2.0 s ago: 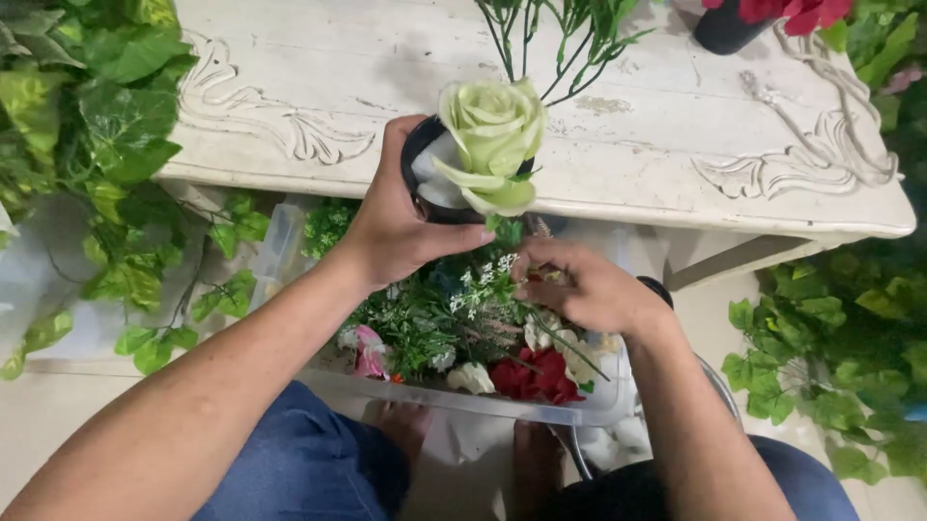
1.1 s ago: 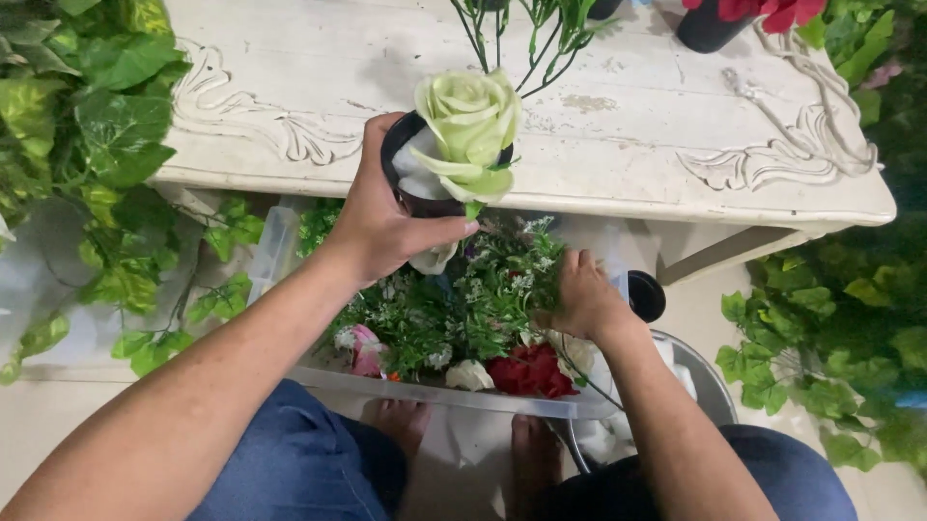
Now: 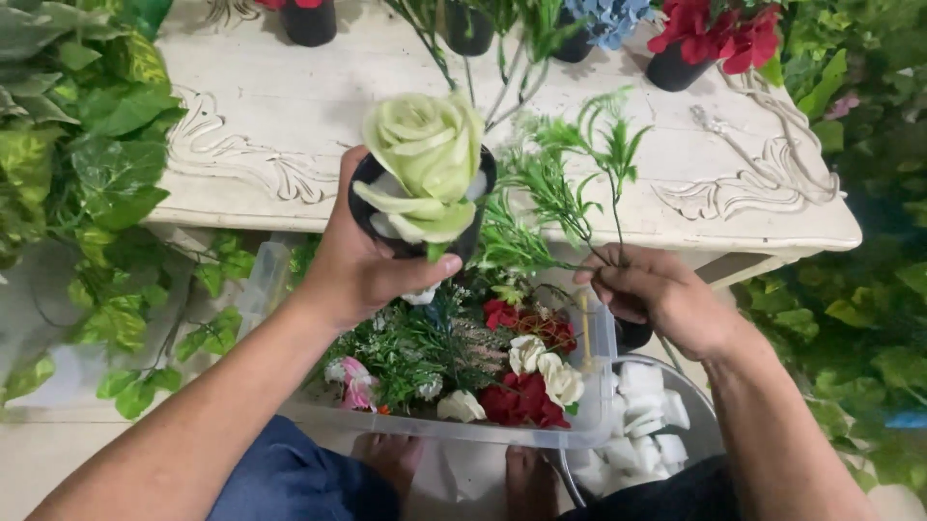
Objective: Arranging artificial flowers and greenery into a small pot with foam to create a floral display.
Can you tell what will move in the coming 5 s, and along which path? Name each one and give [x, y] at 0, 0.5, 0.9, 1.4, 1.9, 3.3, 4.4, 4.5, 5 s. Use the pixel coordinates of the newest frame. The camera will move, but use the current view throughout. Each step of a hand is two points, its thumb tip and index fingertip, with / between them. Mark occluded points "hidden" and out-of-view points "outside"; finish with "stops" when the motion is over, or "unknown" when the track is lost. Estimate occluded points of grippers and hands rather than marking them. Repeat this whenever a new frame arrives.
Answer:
small black pot with white foam: [413, 214] [514, 247] [513, 259] [508, 256] [510, 247] [505, 297] stops
pale green artificial rose: [423, 156] [511, 225] [560, 240] [564, 240] [569, 215] [553, 274] [553, 281] [559, 279] [552, 284]
green leafy sprig with tiny white blossoms: [547, 195] [505, 136] [478, 161] [465, 148] [452, 134] [391, 33] [299, 101] [302, 109] [335, 129]
green leafy sprig with tiny white blossoms: [485, 26] [610, 34] [680, 79] [688, 86] [675, 75] [624, 101] [621, 119] [628, 119] [612, 123]
left hand: [448, 266]/[410, 150] [541, 320]/[514, 185] [547, 323]/[562, 220] [558, 331]/[565, 232] [539, 306]/[533, 213] [432, 180]/[349, 110] [442, 195]/[442, 158] [441, 196]/[444, 161] [455, 212]/[413, 288]
right hand: [605, 276]/[579, 284] [583, 235]/[568, 241] [558, 268]/[550, 235] [524, 277]/[538, 248] [530, 319]/[562, 214] [513, 347]/[521, 282] [519, 350]/[522, 279] [524, 350]/[528, 273] [519, 352]/[516, 281]

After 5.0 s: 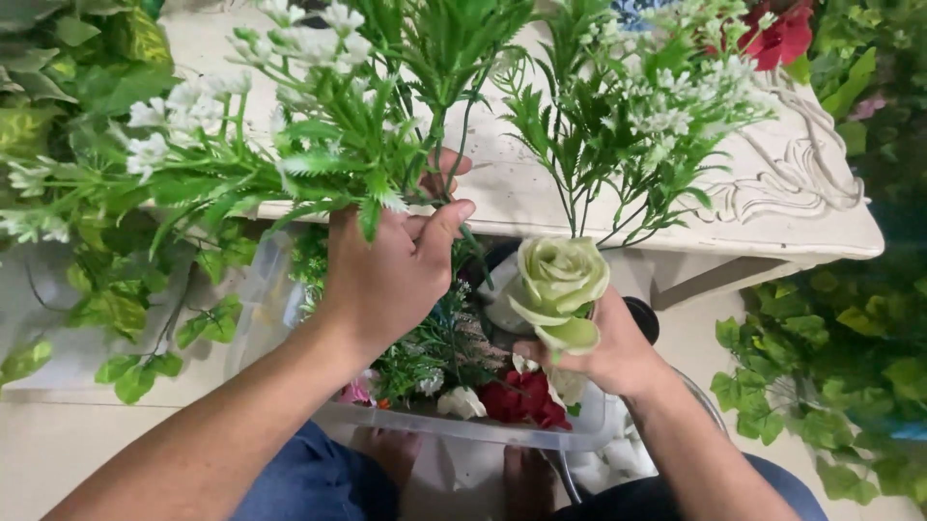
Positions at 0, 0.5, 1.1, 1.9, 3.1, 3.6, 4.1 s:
pale green artificial rose: [559, 285] [559, 280] [560, 278] [560, 275] [560, 256] [554, 254] [568, 242]
green leafy sprig with tiny white blossoms: [333, 116] [347, 113] [382, 124] [405, 131] [422, 119] [423, 119] [453, 113]
green leafy sprig with tiny white blossoms: [630, 116] [626, 114] [630, 115] [627, 114] [612, 107] [606, 105] [623, 98]
left hand: [459, 207]/[413, 288] [468, 212]/[446, 271] [482, 223]/[467, 265] [489, 228]/[474, 246] [498, 217]/[492, 223] [493, 226]/[490, 228] [497, 223]/[485, 264]
right hand: [521, 355]/[521, 280] [508, 348]/[519, 268] [511, 341]/[536, 264] [505, 345]/[536, 273] [503, 324]/[539, 254] [494, 319]/[533, 252] [505, 307]/[541, 246]

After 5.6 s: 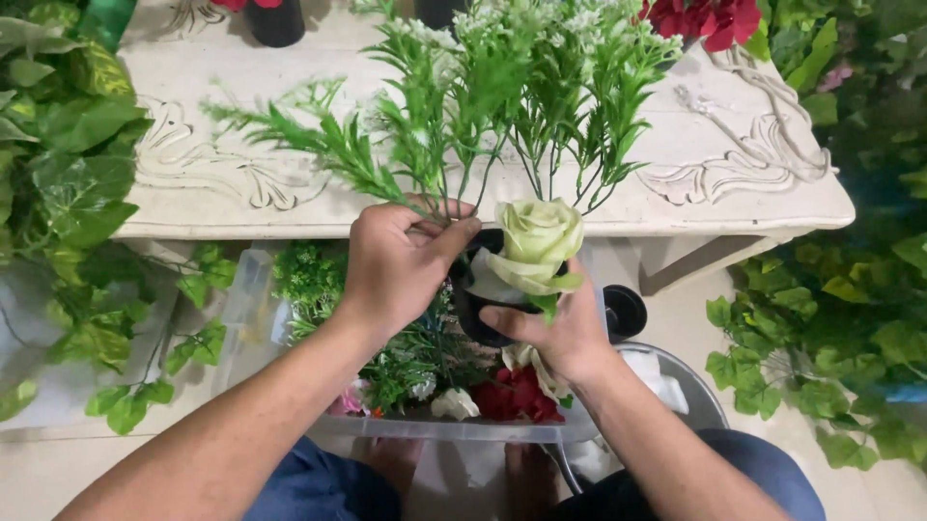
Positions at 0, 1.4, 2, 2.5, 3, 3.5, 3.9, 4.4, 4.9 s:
small black pot with white foam: [495, 289] [490, 272] [488, 294] [483, 286] [483, 281] [481, 271] [491, 273] [490, 282] [497, 285]
pale green artificial rose: [537, 243] [540, 241] [534, 243] [527, 240] [522, 240] [519, 219] [532, 220] [524, 234] [534, 239]
green leafy sprig with tiny white blossoms: [413, 116] [420, 113] [420, 118] [406, 114] [399, 116] [392, 102] [395, 96] [399, 104] [409, 112]
green leafy sprig with tiny white blossoms: [579, 84] [634, 74] [615, 92] [659, 117] [638, 109] [621, 75] [643, 58] [637, 74] [641, 73]
left hand: [481, 229]/[474, 225] [498, 223]/[500, 196] [480, 229]/[495, 243] [469, 218]/[494, 249] [449, 214]/[480, 230] [459, 203]/[487, 222] [475, 202]/[495, 202] [470, 208]/[467, 194] [475, 222]/[479, 214]
right hand: [479, 319]/[518, 240] [463, 307]/[511, 215] [549, 216]/[545, 189] [553, 211]/[547, 189] [542, 218]/[537, 195] [540, 226]/[537, 185] [555, 237]/[542, 205] [551, 251]/[527, 204] [556, 252]/[529, 204]

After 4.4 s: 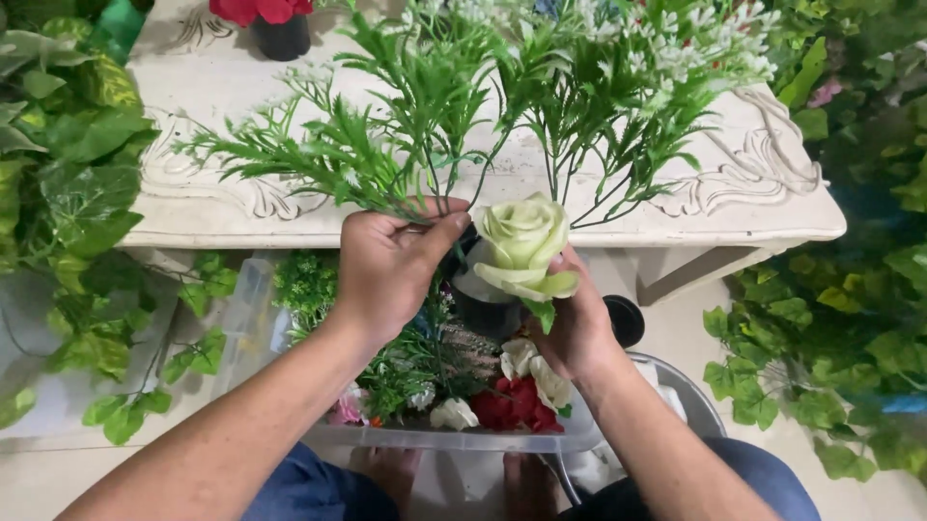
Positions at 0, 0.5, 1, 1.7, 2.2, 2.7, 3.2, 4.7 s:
small black pot with white foam: [488, 292] [495, 295] [506, 261] [478, 257] [482, 260] [490, 264] [492, 265] [492, 276]
pale green artificial rose: [521, 245] [531, 250] [567, 244] [539, 220] [532, 230] [558, 244] [546, 233] [539, 226]
green leafy sprig with tiny white blossoms: [398, 119] [408, 126] [439, 111] [394, 111] [385, 152] [399, 163] [399, 146] [409, 132]
green leafy sprig with tiny white blossoms: [630, 90] [634, 89] [702, 84] [640, 68] [645, 85] [662, 94] [651, 97] [660, 78]
left hand: [468, 220]/[465, 206] [473, 233]/[477, 226] [523, 281]/[485, 219] [521, 313]/[470, 227] [513, 311]/[481, 218] [522, 312]/[476, 254] [522, 314]/[469, 221] [521, 310]/[488, 222]
right hand: [548, 262]/[524, 215] [552, 263]/[526, 216] [565, 258]/[547, 206] [578, 287]/[572, 227] [524, 279]/[541, 251] [534, 308]/[553, 227] [537, 283]/[544, 216] [546, 274]/[554, 212]

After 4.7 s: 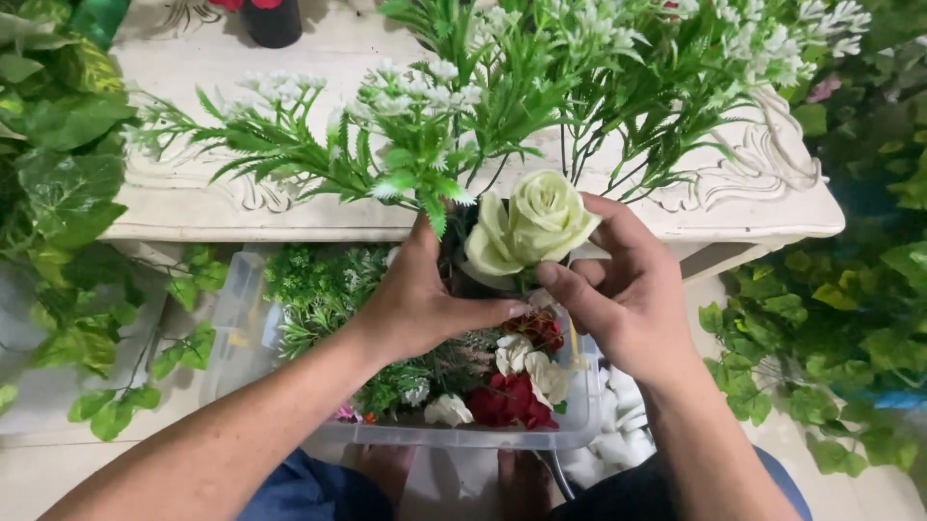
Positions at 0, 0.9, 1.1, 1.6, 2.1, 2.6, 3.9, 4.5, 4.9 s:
small black pot with white foam: [490, 272] [499, 270] [499, 272] [492, 271] [485, 256] [485, 263] [488, 285] stops
pale green artificial rose: [539, 221] [524, 213] [524, 217] [537, 225] [511, 206] [511, 200] [512, 225] [507, 227] [516, 230]
green leafy sprig with tiny white blossoms: [406, 123] [404, 86] [409, 88] [407, 107] [389, 88] [397, 73] [394, 102] [390, 125] [386, 122]
green leafy sprig with tiny white blossoms: [666, 69] [642, 67] [648, 67] [685, 78] [646, 58] [640, 46] [629, 65] [619, 74] [632, 76]
left hand: [520, 308]/[486, 216] [509, 308]/[490, 226] [509, 306]/[489, 224] [514, 309]/[492, 212] [496, 293]/[475, 195] [504, 298]/[484, 194] [446, 210]/[448, 174] [435, 214]/[427, 287] [450, 199]/[429, 281]
right hand: [545, 271]/[555, 208] [592, 249]/[585, 208] [585, 252]/[583, 205] [537, 271]/[566, 195] [575, 254]/[600, 206] [557, 242]/[532, 217] [550, 260]/[526, 220] [546, 268]/[526, 233] [551, 269]/[527, 224]

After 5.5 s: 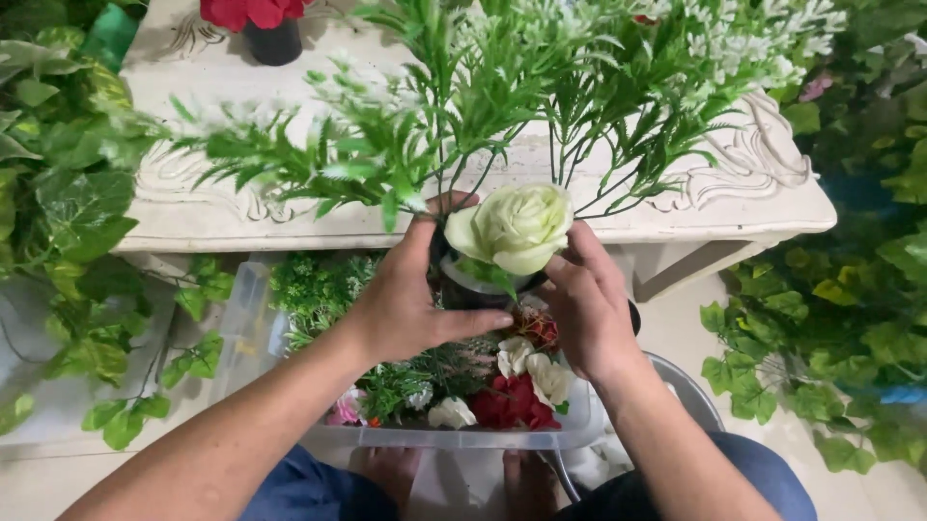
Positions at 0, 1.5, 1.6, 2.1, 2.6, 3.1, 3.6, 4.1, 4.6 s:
small black pot with white foam: [484, 281] [498, 264] [498, 265] [493, 266] [479, 266] [472, 263] [467, 259] stops
pale green artificial rose: [516, 229] [600, 188] [605, 190] [577, 189] [574, 232] [560, 234] [553, 229] [545, 216] [540, 223]
green leafy sprig with tiny white blossoms: [384, 127] [399, 135] [399, 137] [397, 137] [390, 128] [386, 124] [386, 113] stops
green leafy sprig with tiny white blossoms: [652, 80] [652, 79] [650, 82] [647, 85] [624, 85] [619, 81] [607, 79] [589, 81] [586, 83]
left hand: [502, 321]/[475, 204] [511, 322]/[488, 223] [512, 326]/[491, 227] [512, 323]/[489, 226] [508, 321]/[489, 221] [507, 313]/[483, 219] [508, 308]/[480, 219] [513, 306]/[484, 224] [502, 304]/[472, 220]
right hand: [551, 267]/[529, 221] [570, 244]/[598, 201] [576, 241]/[613, 185] [538, 257]/[584, 175] [540, 279]/[555, 257] [534, 288]/[551, 274] [520, 285]/[526, 265] [520, 272]/[522, 262] [517, 275]/[516, 260]

